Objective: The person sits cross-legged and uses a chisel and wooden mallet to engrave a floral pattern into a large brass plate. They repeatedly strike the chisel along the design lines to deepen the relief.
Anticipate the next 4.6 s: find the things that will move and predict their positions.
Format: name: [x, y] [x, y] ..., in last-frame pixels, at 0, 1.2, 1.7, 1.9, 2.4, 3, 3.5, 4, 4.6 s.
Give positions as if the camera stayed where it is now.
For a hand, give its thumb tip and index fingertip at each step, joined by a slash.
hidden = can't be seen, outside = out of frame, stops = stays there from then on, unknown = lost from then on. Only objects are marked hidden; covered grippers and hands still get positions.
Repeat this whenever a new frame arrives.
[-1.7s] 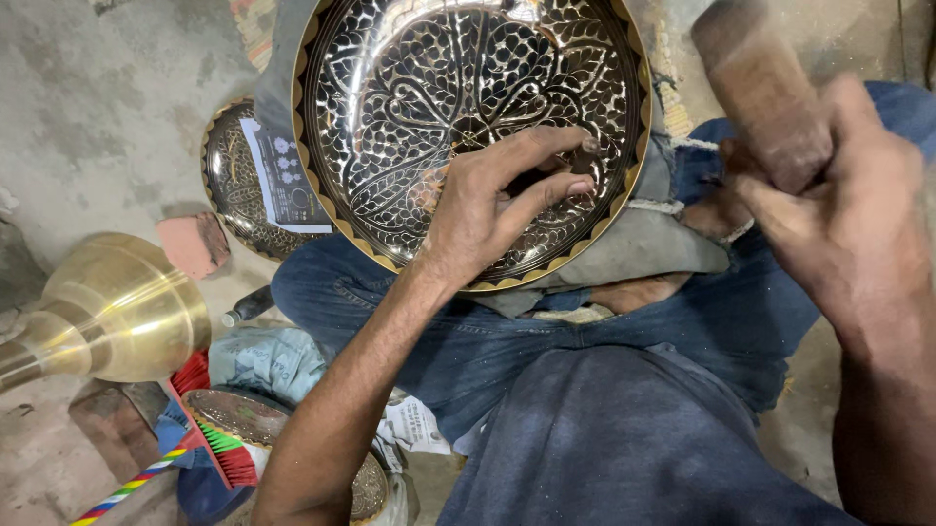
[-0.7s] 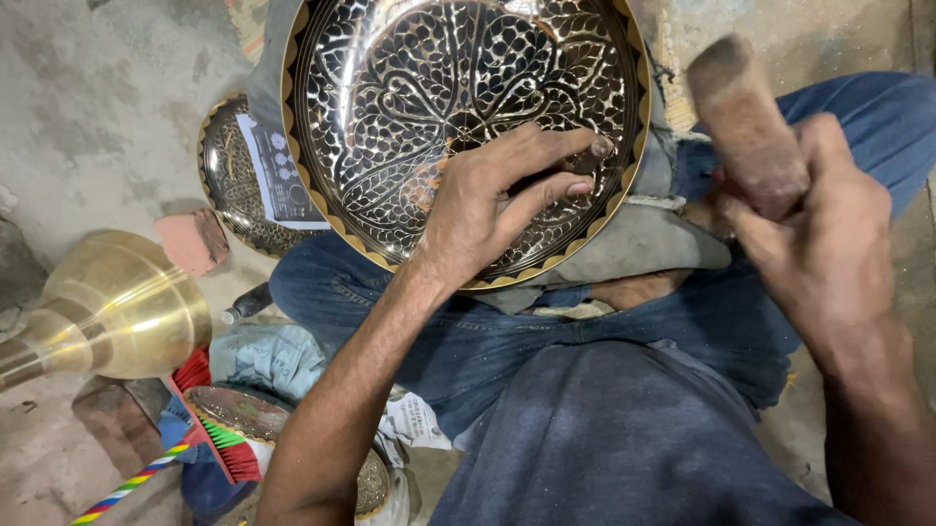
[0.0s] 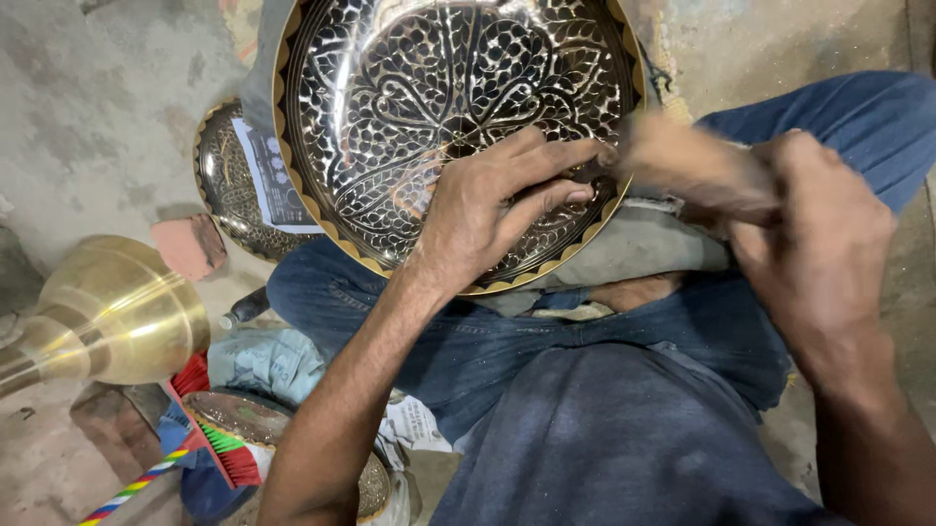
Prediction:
wooden block mallet: [709, 169] [718, 143] [676, 154] [687, 152] [671, 151] [677, 41] [663, 55] [725, 67] [756, 70]
small metal chisel: [588, 167] [562, 163] [561, 161] [570, 159] [556, 155] [555, 112] [573, 121] stops
left hand: [584, 199]/[595, 142] [571, 194]/[572, 142] [569, 191]/[569, 139] [567, 191]/[571, 137] [566, 179]/[567, 137] [567, 142]/[567, 100] [580, 150]/[579, 100] stops
right hand: [715, 201]/[763, 170] [700, 197]/[753, 154] [719, 171]/[753, 136] [715, 181]/[767, 139] [704, 195]/[745, 150] [655, 108]/[695, 88] [652, 121]/[689, 74] [748, 139]/[796, 61] [739, 138]/[772, 80]

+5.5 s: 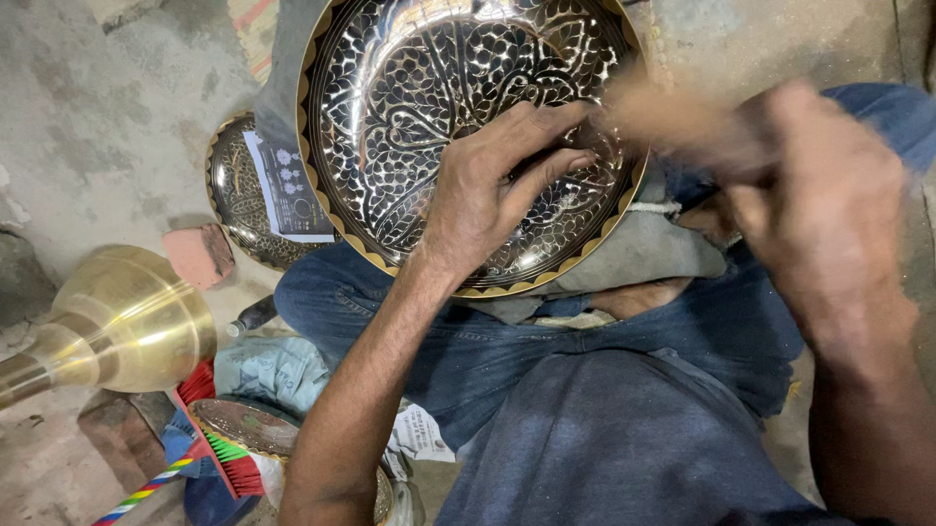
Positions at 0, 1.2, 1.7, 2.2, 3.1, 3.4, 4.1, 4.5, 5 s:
wooden block mallet: [695, 129] [737, 131] [695, 143] [707, 139] [674, 132] [676, 103] [672, 111] [672, 115] [704, 108]
small metal chisel: [581, 133] [591, 135] [588, 143] [591, 144] [563, 127] [564, 122] [556, 125] [561, 127] [569, 125]
left hand: [582, 166]/[587, 110] [589, 167]/[600, 108] [588, 171]/[598, 112] [584, 179]/[600, 122] [565, 158]/[568, 110] [566, 157]/[569, 107] [564, 150]/[565, 100] [569, 157]/[570, 103] [568, 163]/[572, 107]
right hand: [730, 151]/[773, 132] [722, 166]/[766, 142] [722, 187]/[765, 156] [709, 183]/[761, 164] [713, 164]/[725, 110] [723, 152]/[740, 96] [733, 148]/[753, 111] [729, 151]/[757, 118] [714, 157]/[754, 115]

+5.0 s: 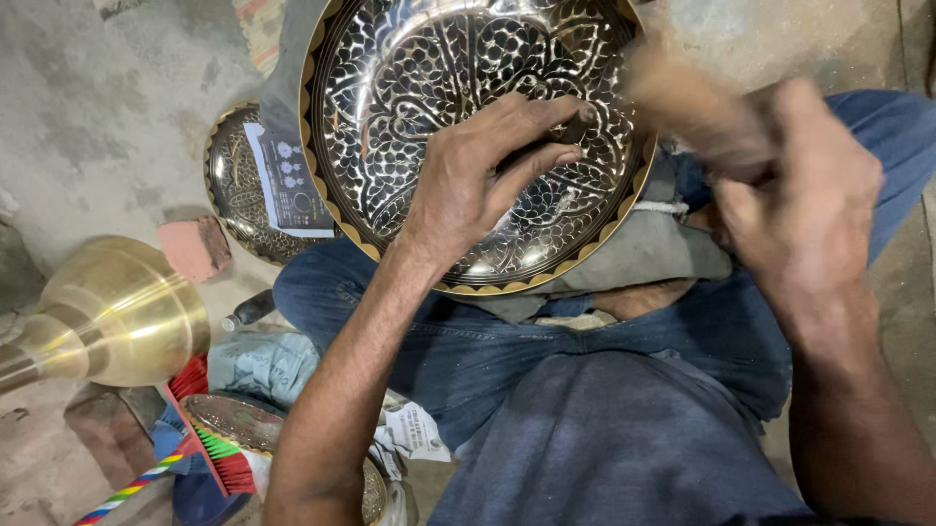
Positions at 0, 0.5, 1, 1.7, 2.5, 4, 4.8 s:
wooden block mallet: [706, 114] [767, 94] [673, 137] [689, 146] [703, 167] [744, 120] [808, 105]
small metal chisel: [572, 127] [576, 128] [574, 133] [590, 138] [615, 144] [603, 140] [627, 134]
left hand: [570, 164]/[576, 109] [574, 161]/[583, 108] [576, 166]/[583, 112] [580, 169]/[598, 118] [604, 174]/[633, 121] [594, 173]/[615, 124] [618, 169]/[639, 110]
right hand: [715, 162]/[756, 122] [691, 165]/[741, 138] [715, 169]/[741, 142] [705, 176]/[741, 148] [729, 193]/[756, 169] [753, 151]/[793, 142] [742, 184]/[785, 145]

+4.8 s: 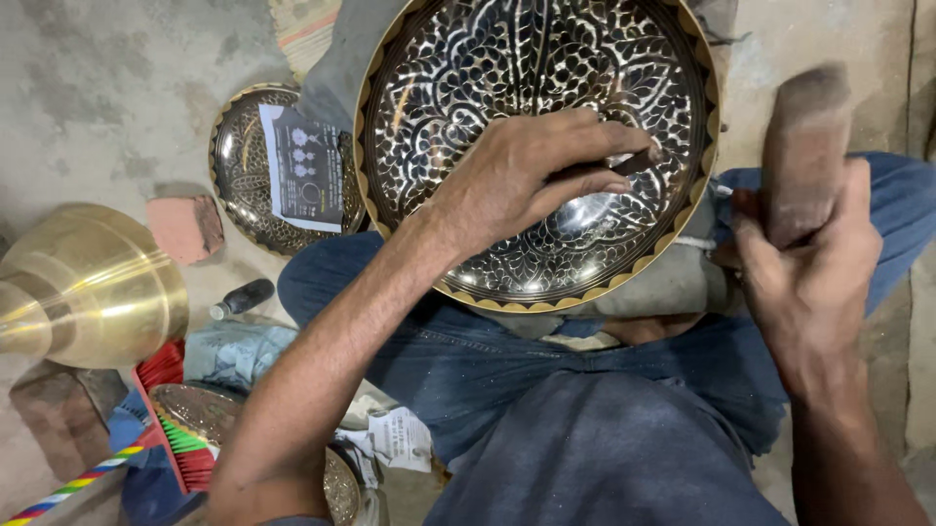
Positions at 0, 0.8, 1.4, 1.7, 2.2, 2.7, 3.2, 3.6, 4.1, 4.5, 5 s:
wooden block mallet: [804, 156] [693, 144] [688, 105] [686, 121] [688, 123] [704, 105] [711, 100] [685, 129] [721, 99] [691, 133] [688, 137]
small metal chisel: [635, 162] [578, 124] [581, 124] [571, 131] [569, 129] [580, 125] [582, 124] [574, 133] [584, 127] [577, 133] [579, 134]
left hand: [622, 195]/[648, 141] [576, 158]/[581, 115] [577, 157]/[577, 115] [573, 156]/[575, 111] [574, 154]/[575, 106] [572, 156]/[577, 108] [574, 155]/[581, 108] [577, 161]/[579, 115] [576, 158]/[584, 111] stops
right hand: [736, 223]/[780, 192] [724, 190]/[748, 129] [750, 176]/[766, 90] [748, 164]/[775, 113] [748, 163]/[780, 125] [745, 163]/[784, 122] [738, 165]/[771, 121] [747, 182]/[770, 134] [738, 171]/[781, 114] [742, 191]/[770, 148] [750, 195]/[771, 144]

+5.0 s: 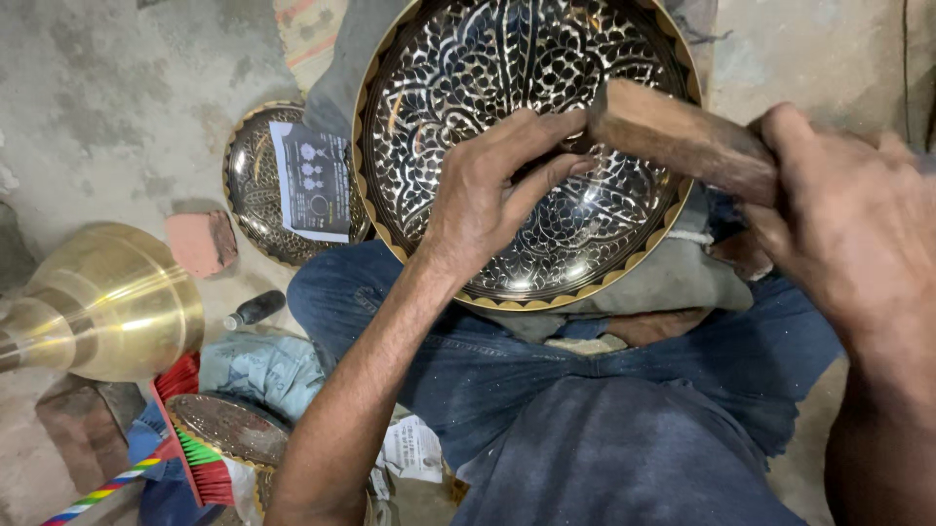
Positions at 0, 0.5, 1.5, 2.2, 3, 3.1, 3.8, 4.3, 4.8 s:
large engraved black and brass plate: [526, 142] [526, 142] [526, 142] [526, 142] [526, 142] [526, 142] [526, 142] [529, 142] [584, 116]
wooden block mallet: [687, 142] [693, 149] [723, 137] [702, 161] [702, 175] [774, 136] [689, 176] [751, 109] [740, 177]
small metal chisel: [578, 142] [581, 142] [593, 139] [595, 146] [597, 149] [602, 145] [591, 154] [482, 229] [503, 136]
left hand: [579, 165]/[582, 113] [579, 171]/[586, 113] [586, 171]/[598, 117] [586, 177]/[601, 125] [586, 175]/[608, 127] [586, 178]/[613, 131] [584, 180]/[604, 128] [509, 224]/[492, 191] [514, 155]/[505, 113]
right hand: [753, 196]/[770, 144] [740, 202]/[769, 159] [726, 197]/[775, 151] [744, 220]/[779, 180] [735, 240]/[780, 201] [736, 234]/[789, 197] [734, 240]/[763, 198] [704, 178]/[760, 150] [689, 236]/[742, 245]

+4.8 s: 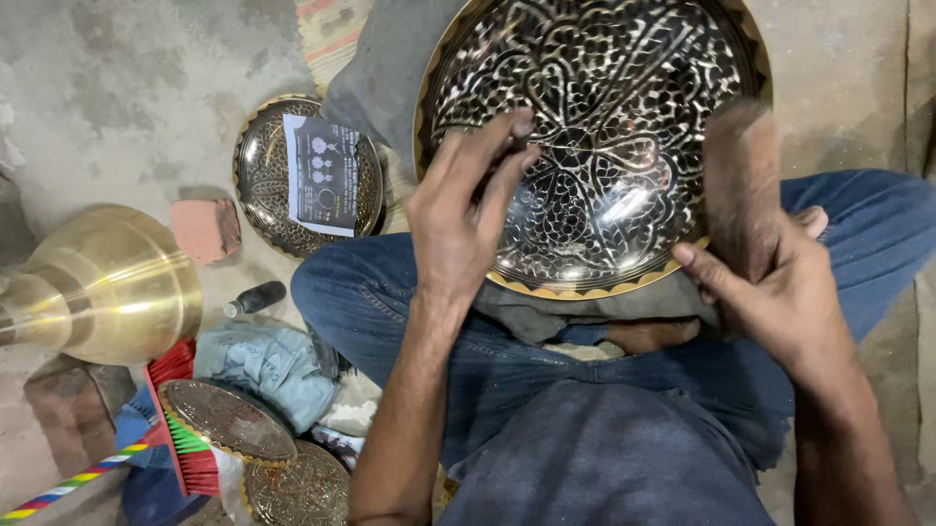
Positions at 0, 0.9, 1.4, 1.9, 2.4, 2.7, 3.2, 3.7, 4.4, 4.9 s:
wooden block mallet: [741, 197] [665, 92] [669, 50] [651, 112] [648, 126] [657, 82] [673, 91] [666, 71] [701, 119] [712, 129]
small metal chisel: [510, 143] [536, 167] [536, 171] [533, 183] [532, 189] [543, 171] [531, 144] [545, 141] [572, 186] [581, 196]
left hand: [520, 162]/[513, 120] [561, 175]/[540, 145] [562, 176]/[542, 146] [559, 180]/[539, 152] [557, 183]/[541, 156] [556, 183]/[540, 147] [553, 149]/[533, 112] [563, 144]/[539, 112] [590, 195]/[566, 164] [597, 210]/[571, 181]
right hand: [688, 253]/[740, 265] [763, 98]/[740, 29] [736, 66]/[719, 7] [733, 109]/[714, 37] [747, 121]/[743, 62] [740, 129]/[740, 59] [758, 146]/[771, 72] [738, 77]/[752, 23] [817, 144]/[794, 51] [825, 164]/[807, 87]

